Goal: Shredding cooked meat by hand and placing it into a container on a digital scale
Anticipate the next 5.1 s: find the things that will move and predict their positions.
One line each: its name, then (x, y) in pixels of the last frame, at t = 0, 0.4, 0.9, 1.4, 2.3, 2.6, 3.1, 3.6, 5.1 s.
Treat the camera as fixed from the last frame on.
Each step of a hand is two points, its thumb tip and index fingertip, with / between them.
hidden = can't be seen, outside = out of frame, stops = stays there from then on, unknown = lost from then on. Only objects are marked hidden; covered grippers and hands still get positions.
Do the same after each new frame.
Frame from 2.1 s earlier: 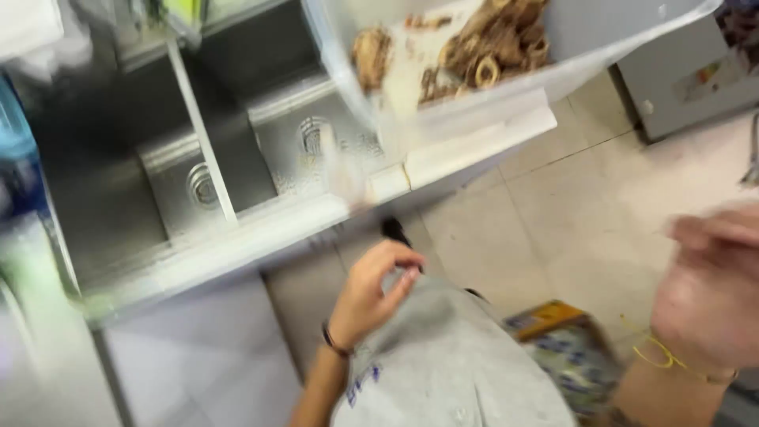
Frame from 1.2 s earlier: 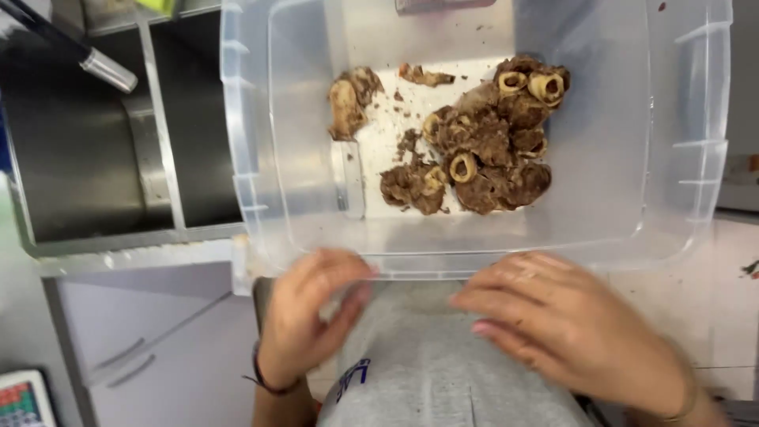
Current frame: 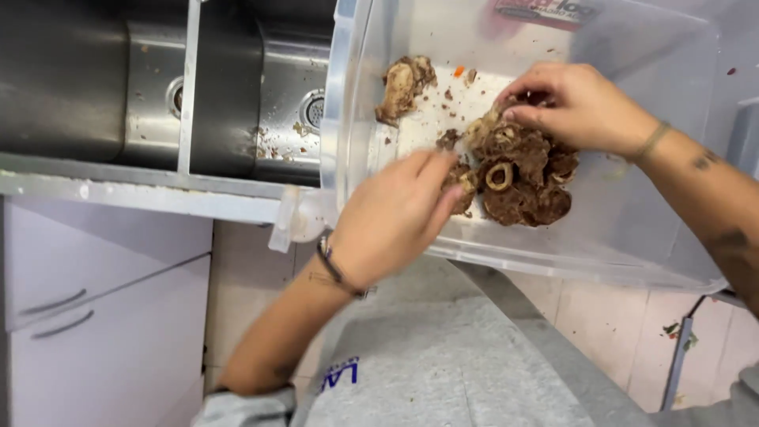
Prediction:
small scrap of cooked meat: (486, 123) (514, 150) (531, 189) outside outside outside hidden hidden hidden
left hand: (462, 190)/(457, 160) (506, 159)/(490, 171) (521, 239)/(511, 245) outside outside outside outside outside (369, 244)/(388, 243)
right hand: (504, 116)/(496, 106) (517, 167)/(512, 147) (536, 186)/(535, 176) outside outside outside outside outside (641, 249)/(631, 220)

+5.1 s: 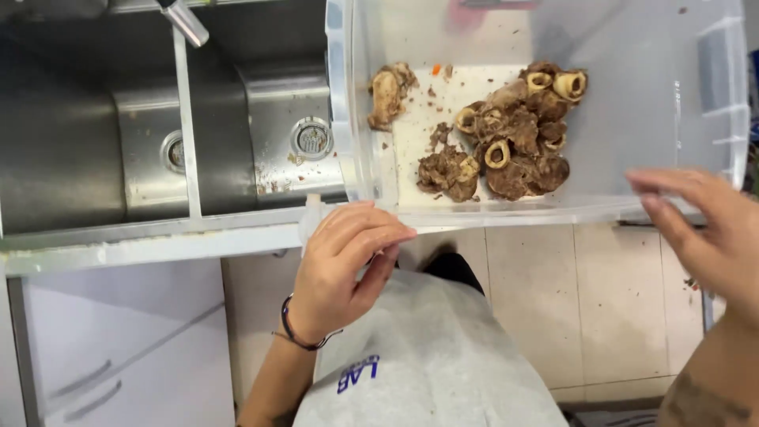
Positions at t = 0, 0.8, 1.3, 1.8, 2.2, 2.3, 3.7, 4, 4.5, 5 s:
large meaty shank bone: (510, 104) (498, 104) (526, 95) (589, 57) (598, 81) (540, 125) hidden hidden hidden hidden
chunk of cooked meat: hidden hidden (531, 58) outside (607, 18) (631, 1) outside outside outside outside
left hand: (392, 240)/(410, 234) (456, 189)/(468, 175) (506, 147)/(480, 103) (577, 52)/(555, 46) (572, 79)/(541, 73) (522, 104)/(487, 106) outside outside outside outside
right hand: (645, 195)/(628, 171) (502, 96)/(491, 90) (527, 66)/(511, 72) (597, 4)/(558, 13) (607, 35)/(591, 31) (645, 7)/(628, 3) outside outside outside outside

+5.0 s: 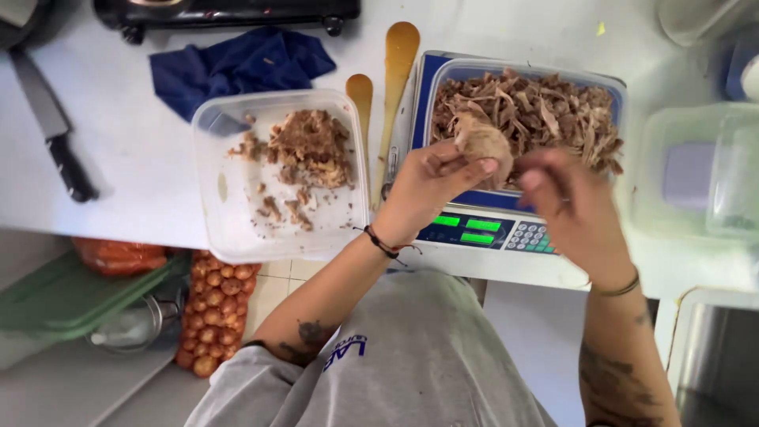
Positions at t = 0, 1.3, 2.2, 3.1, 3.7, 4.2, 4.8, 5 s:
chunk of cooked meat: (483, 146) (515, 142) (471, 150) (466, 150) (486, 128) (514, 126) (482, 122) (492, 126)
left hand: (492, 167)/(484, 176) (528, 163)/(510, 177) (470, 171)/(483, 163) (464, 167)/(485, 150) (489, 143)/(498, 114) (513, 159)/(514, 150) (501, 139)/(498, 129) (515, 144)/(505, 141)
right hand: (531, 169)/(529, 172) (533, 170)/(549, 189) (565, 134)/(606, 155) (531, 164)/(531, 170) (501, 167)/(516, 163) (544, 148)/(541, 160) (582, 145)/(599, 135) (516, 163)/(523, 155)

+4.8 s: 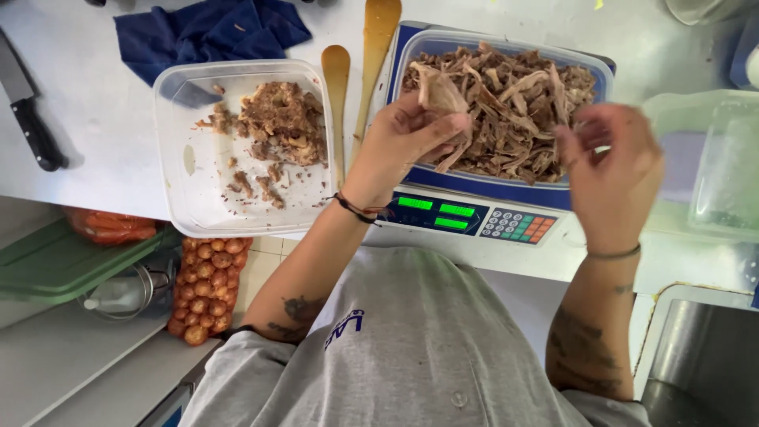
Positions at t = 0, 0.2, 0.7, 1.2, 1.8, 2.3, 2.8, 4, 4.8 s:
chunk of cooked meat: (441, 101) (452, 105) (460, 110) (439, 113) (474, 112) (479, 114) (452, 117) (497, 108) (465, 99)
left hand: (459, 120)/(460, 109) (474, 126)/(465, 122) (480, 144)/(463, 142) (440, 148)/(439, 155) (483, 140)/(455, 159) (477, 144)/(458, 152) (422, 133)/(426, 134) (506, 149)/(513, 82) (468, 138)/(476, 83)
right hand: (551, 130)/(569, 120) (475, 147)/(485, 138) (496, 128)/(503, 153) (547, 110)/(560, 126) (489, 157)/(499, 159) (485, 157)/(497, 172) (595, 111)/(601, 141) (524, 149)/(532, 169) (598, 101)/(600, 124)

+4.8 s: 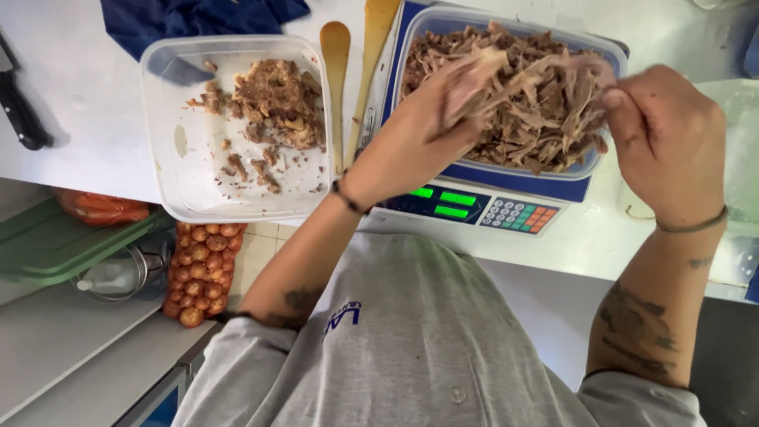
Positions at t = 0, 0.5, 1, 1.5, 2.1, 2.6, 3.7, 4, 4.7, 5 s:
chunk of cooked meat: (472, 83) (476, 60) (507, 103) (513, 125) (435, 82) (466, 103) (470, 129) (461, 104) (497, 115) (445, 94)
left hand: (474, 125)/(485, 66) (476, 89)/(482, 69) (497, 125)/(499, 106) (505, 138)/(509, 133) (435, 97)/(436, 79) (476, 104)/(472, 98) (461, 154)/(451, 176) (495, 146)/(503, 122) (490, 141)/(488, 117) (469, 122)/(460, 120)
right hand: (613, 88)/(612, 112) (553, 131)/(548, 129) (521, 124)/(522, 138) (542, 121)/(532, 150) (627, 95)/(605, 95) (521, 139)/(538, 113) (673, 95)/(647, 120) (613, 120)/(583, 153) (535, 128)/(531, 138) (665, 112)/(621, 109)

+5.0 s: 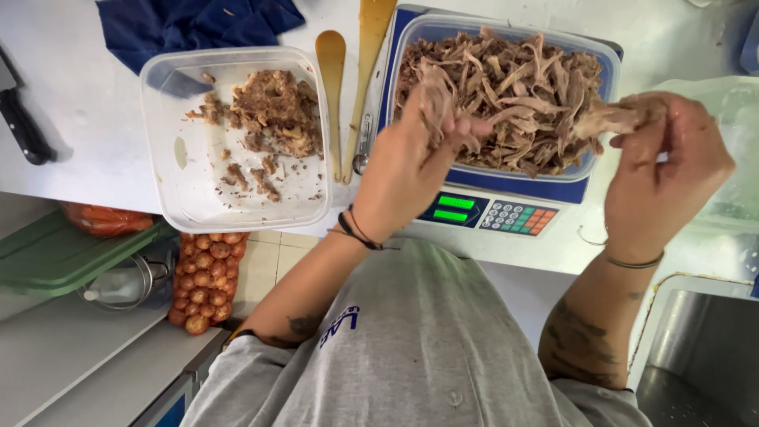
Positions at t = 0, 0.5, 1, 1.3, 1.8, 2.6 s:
chunk of cooked meat: (436, 101) (492, 87) (493, 110) (414, 99) (239, 78) (488, 98)
left hand: (461, 128)/(452, 126) (526, 126)/(499, 115) (499, 143)/(500, 96) (445, 124)/(440, 141) (247, 98)/(230, 74) (519, 136)/(496, 132)
right hand: (656, 114)/(613, 111) (568, 106)/(543, 110) (612, 95)/(596, 92) (691, 87)/(658, 99) (621, 125)/(616, 130) (558, 117)/(551, 130)

